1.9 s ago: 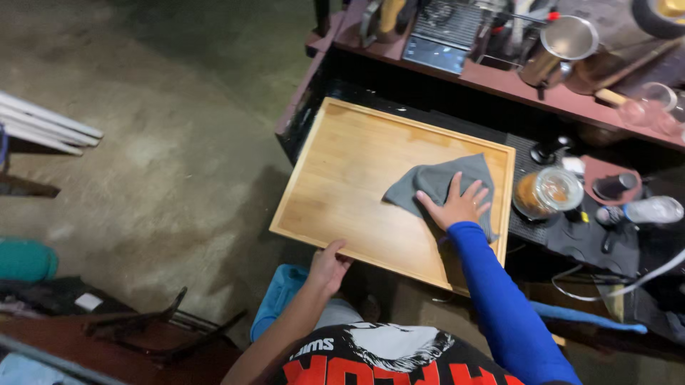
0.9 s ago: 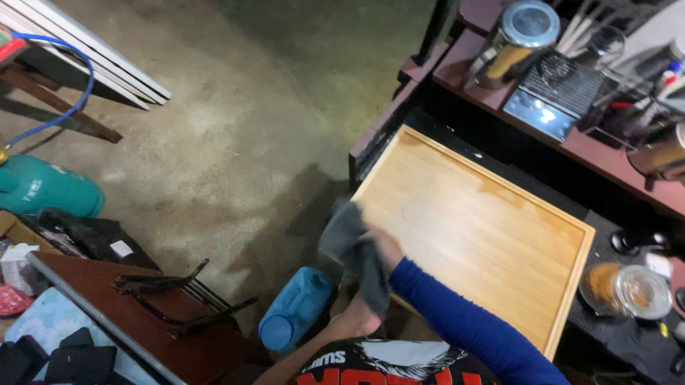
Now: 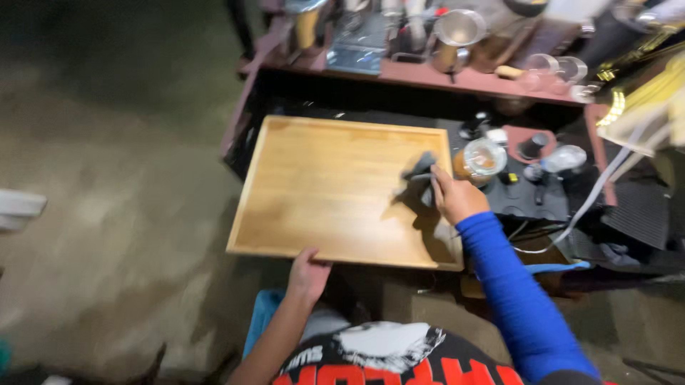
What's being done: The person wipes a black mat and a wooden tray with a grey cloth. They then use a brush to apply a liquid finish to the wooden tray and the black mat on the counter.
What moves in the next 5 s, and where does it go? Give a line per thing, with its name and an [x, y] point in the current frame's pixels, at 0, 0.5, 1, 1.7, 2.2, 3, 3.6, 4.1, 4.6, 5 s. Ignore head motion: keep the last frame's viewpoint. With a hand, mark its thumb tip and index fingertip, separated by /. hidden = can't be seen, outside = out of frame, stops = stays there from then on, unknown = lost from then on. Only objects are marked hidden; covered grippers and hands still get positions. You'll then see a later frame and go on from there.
wooden tray: [348, 192] [348, 199] [342, 202] [347, 202] [354, 212] [415, 140] [409, 48] [395, 77] [376, 69] [385, 57]
grey cloth: [423, 180] [620, 204] [595, 81] [597, 89] stops
paint brush with black and yellow handle: [505, 156] [505, 156] [505, 156] [513, 192] [519, 224] [584, 101] outside outside outside [385, 100]
left hand: [315, 253]/[316, 244] [313, 260]/[318, 250] [308, 262]/[312, 252] [315, 257]/[318, 251] [314, 271]/[320, 262] [364, 236]/[373, 238] [398, 195]/[426, 198] [276, 92]/[230, 64] [255, 52]/[259, 50] [262, 55]/[266, 51]
right hand: [437, 182]/[437, 168] [591, 181]/[583, 199] [557, 107]/[549, 101] [550, 151]/[551, 151] [501, 225]/[506, 230] [535, 119]/[537, 115] outside outside outside [432, 144]/[418, 130]

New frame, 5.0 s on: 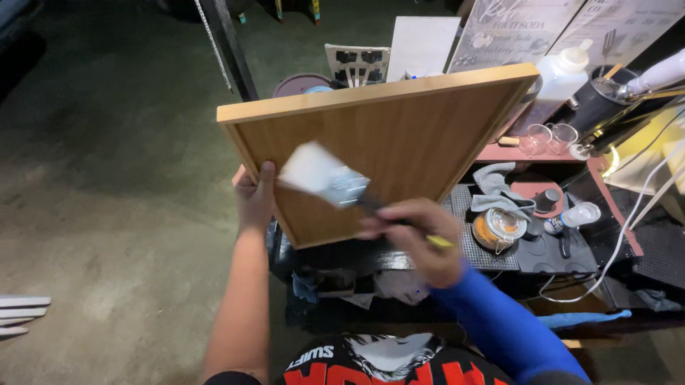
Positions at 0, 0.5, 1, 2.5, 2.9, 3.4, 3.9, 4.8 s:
wooden tray: [364, 160] [359, 164] [352, 164] [354, 165] [353, 166] [347, 171] [345, 166] [343, 172]
paint brush with black and yellow handle: [364, 199] [393, 136] [430, 172] [513, 149] [435, 257] [415, 250] [336, 266] [305, 279]
left hand: [270, 166]/[272, 162] [265, 167]/[271, 163] [261, 163]/[264, 155] [261, 161]/[267, 158] [259, 162]/[264, 160] [256, 165]/[260, 167] [252, 173]/[256, 173] [250, 178]/[252, 181]
right hand: [399, 231]/[389, 220] [427, 191]/[415, 161] [449, 213]/[447, 188] [516, 183]/[521, 163] [425, 243]/[429, 241] [415, 258]/[412, 247] [342, 280]/[335, 266] [307, 299]/[310, 296]

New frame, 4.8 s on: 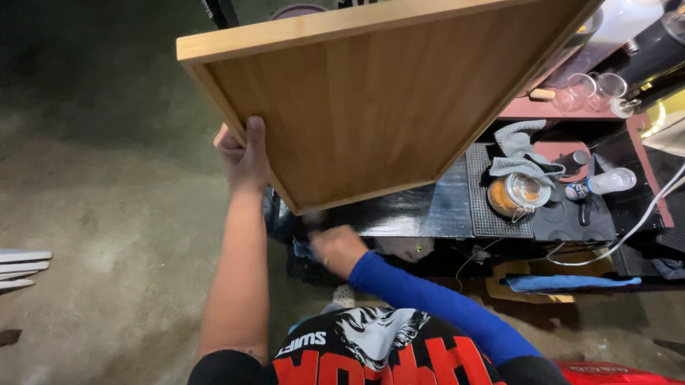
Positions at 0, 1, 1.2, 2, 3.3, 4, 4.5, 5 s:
paint brush with black and yellow handle: [316, 229] [455, 197] [458, 196] [449, 198] [447, 212] stops
left hand: [257, 119]/[261, 121] [262, 130]/[265, 130] [258, 128]/[261, 132] [255, 126]/[258, 143] [245, 124]/[250, 144] [235, 124]/[243, 127] [241, 120]/[249, 123] [239, 119]/[250, 127]
right hand: [317, 248]/[320, 245] [454, 202]/[455, 200] [459, 203]/[459, 199] [448, 198]/[452, 193] [443, 209]/[445, 204] [447, 209]/[444, 203] [443, 201]/[440, 201] [441, 213]/[441, 205]

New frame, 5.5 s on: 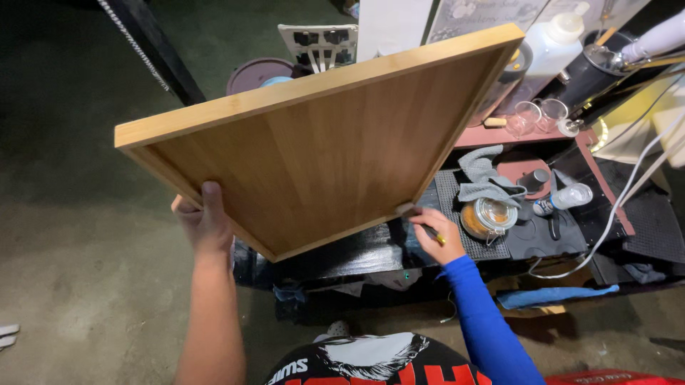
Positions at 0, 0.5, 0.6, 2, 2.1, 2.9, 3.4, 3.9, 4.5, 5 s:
wooden tray: [330, 160] [321, 164] [314, 160] [324, 178] [320, 173] [328, 171] [324, 173] stops
paint brush with black and yellow handle: [421, 222] [422, 221] [421, 213] [381, 241] [419, 228] [420, 228] [423, 229] [408, 235] [372, 257] [378, 253]
right hand: [418, 229]/[414, 223] [417, 219]/[414, 216] [415, 218]/[413, 213] [383, 239]/[381, 232] [418, 223]/[418, 217] [414, 230]/[410, 219] [418, 235]/[414, 223] [405, 236]/[406, 225] [362, 257]/[359, 246] [376, 253]/[365, 246]

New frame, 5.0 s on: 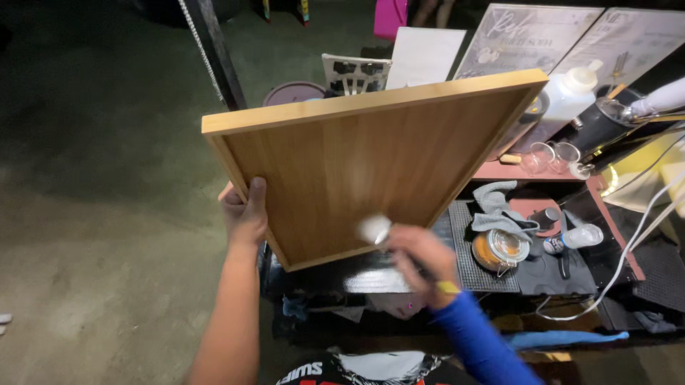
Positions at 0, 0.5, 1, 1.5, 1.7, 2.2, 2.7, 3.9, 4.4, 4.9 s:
wooden tray: [359, 176] [362, 180] [360, 177] [365, 171] [363, 170] [370, 170] [368, 185] [362, 181] [369, 192] [370, 190]
paint brush with black and yellow handle: [407, 255] [369, 213] [486, 153] [336, 183] [462, 147] [407, 206] [410, 115] [551, 162] [430, 275] [347, 281]
left hand: [261, 180]/[264, 173] [264, 180]/[268, 180] [263, 177]/[267, 174] [267, 173]/[271, 174] [264, 174]/[269, 173] [271, 170]/[272, 170] [284, 181]/[285, 171] [270, 184]/[275, 177] [272, 196]/[274, 190] [276, 200]/[278, 198]
right hand: [404, 255]/[396, 246] [362, 223]/[358, 199] [474, 162]/[481, 136] [352, 168]/[349, 152] [464, 150]/[463, 130] [415, 214]/[414, 193] [386, 92]/[388, 112] [539, 164]/[544, 152] [424, 275]/[424, 262] [338, 294]/[339, 286]

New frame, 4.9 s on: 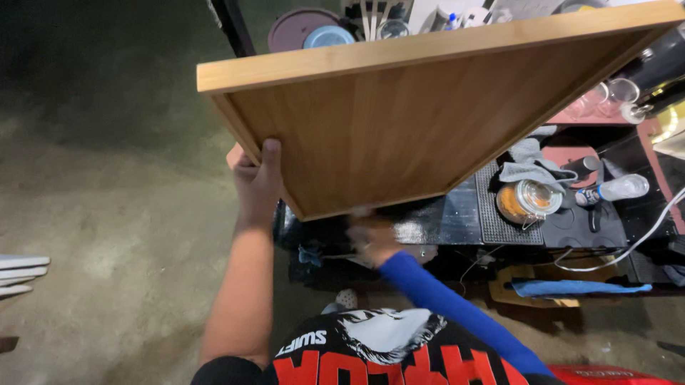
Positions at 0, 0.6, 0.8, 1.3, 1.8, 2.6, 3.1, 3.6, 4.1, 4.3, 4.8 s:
wooden tray: [385, 123] [372, 111] [359, 114] [260, 203] [241, 304] [403, 166] outside outside outside outside hidden
paint brush with black and yellow handle: [362, 225] [466, 208] [437, 251] [478, 173] [460, 140] [593, 223] outside outside outside outside hidden
left hand: [273, 140]/[277, 137] [282, 175]/[283, 184] [282, 185]/[279, 193] [239, 325]/[238, 340] outside [301, 258]/[306, 250] [634, 185]/[630, 183] outside outside outside unknown
right hand: [352, 238]/[354, 230] [458, 217]/[461, 211] [439, 256]/[434, 251] [475, 176]/[475, 167] [454, 150]/[451, 138] [558, 240]/[552, 212] outside outside outside outside unknown

